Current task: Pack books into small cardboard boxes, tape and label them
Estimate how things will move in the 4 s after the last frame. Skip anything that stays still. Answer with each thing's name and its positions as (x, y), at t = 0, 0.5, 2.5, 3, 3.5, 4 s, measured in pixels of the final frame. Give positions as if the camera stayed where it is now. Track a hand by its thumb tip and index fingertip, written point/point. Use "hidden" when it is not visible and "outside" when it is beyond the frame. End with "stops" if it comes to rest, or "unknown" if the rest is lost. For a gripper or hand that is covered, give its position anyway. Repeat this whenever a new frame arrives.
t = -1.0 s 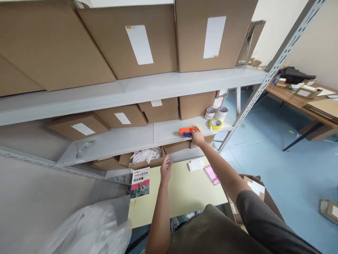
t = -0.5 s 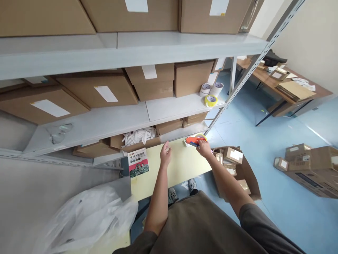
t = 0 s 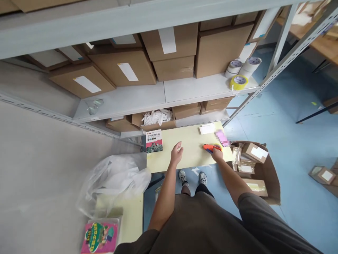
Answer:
small cardboard box with white labels: hidden hidden outside outside (111, 225) (156, 154)
left hand: (183, 146)/(181, 142) (161, 150)/(159, 143) outside outside outside (144, 180)/(140, 165)
right hand: (209, 150)/(210, 150) (187, 139)/(187, 131) outside outside (145, 216)/(140, 200) (180, 163)/(178, 152)

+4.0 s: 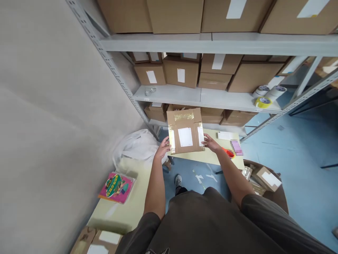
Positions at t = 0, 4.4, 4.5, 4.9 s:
small cardboard box with white labels: (185, 131) (199, 140) (199, 141) (198, 143)
left hand: (171, 146)/(169, 137) (193, 139)/(192, 133) (193, 141)/(192, 136) (192, 138)/(191, 137)
right hand: (202, 143)/(201, 136) (209, 140)/(212, 136) unknown

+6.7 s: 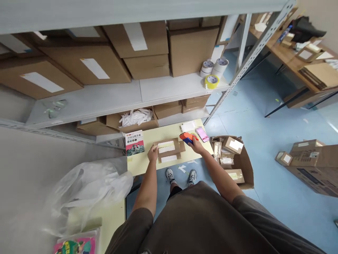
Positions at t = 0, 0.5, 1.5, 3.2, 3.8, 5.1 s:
orange and blue tape dispenser: (188, 138) (168, 149) (167, 150) (170, 148) (175, 147) (198, 147)
small cardboard box with white labels: (168, 150) (166, 153) hidden (172, 155) (174, 153) (176, 150)
right hand: (188, 144)/(189, 140) (168, 152)/(171, 149) (167, 153)/(170, 150) (170, 147)/(177, 146) (174, 149)/(181, 145) (197, 148)/(200, 149)

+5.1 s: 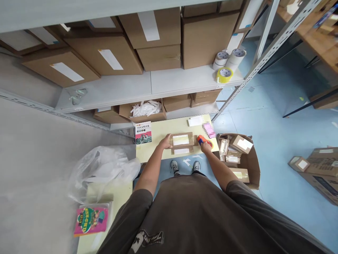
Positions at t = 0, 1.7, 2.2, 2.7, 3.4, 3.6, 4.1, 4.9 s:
small cardboard box with white labels: (182, 143) (172, 133) (174, 135) (176, 135) (174, 134) (173, 130) (175, 124) (175, 122)
left hand: (172, 148)/(172, 134) (167, 141)/(161, 133) (170, 145)/(165, 138) (161, 143)/(158, 137) (172, 146)/(169, 141) (171, 139)/(171, 138) (171, 133)/(169, 127) (115, 181)/(109, 181)
right hand: (202, 143)/(205, 143) (182, 138)/(183, 133) unknown

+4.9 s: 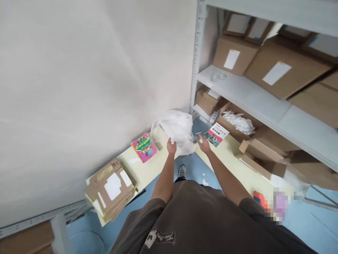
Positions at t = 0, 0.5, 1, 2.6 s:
translucent white wrapping sheet: (182, 146) (171, 145) (180, 144) (219, 160)
left hand: (175, 142)/(171, 137) (168, 137)/(169, 139) (173, 133)/(176, 133) (202, 152)/(202, 146)
right hand: (197, 141)/(197, 134) (171, 145)/(167, 141) (180, 135)/(181, 134) (242, 173)/(245, 168)

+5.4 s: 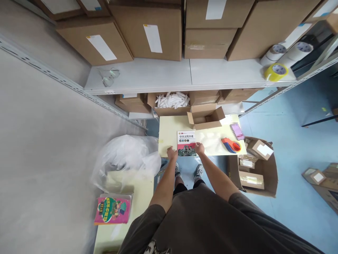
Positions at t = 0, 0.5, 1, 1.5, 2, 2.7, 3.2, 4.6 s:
translucent white wrapping sheet: (208, 142) (208, 142) (208, 142) (208, 142) (190, 144) (189, 143) (187, 142) (190, 142)
left hand: (177, 151)/(173, 147) (179, 147)/(178, 147) (174, 145)/(175, 146) (193, 151)/(194, 150) (186, 149)/(186, 143) (179, 153)/(177, 146) (180, 151)/(179, 150) unknown
right hand: (194, 146)/(194, 143) (190, 150)/(189, 145) (180, 146)/(181, 145) (193, 147)/(194, 148) (194, 149)/(195, 149) (192, 154)/(192, 146) (192, 147)/(191, 147) (201, 142)/(199, 143)

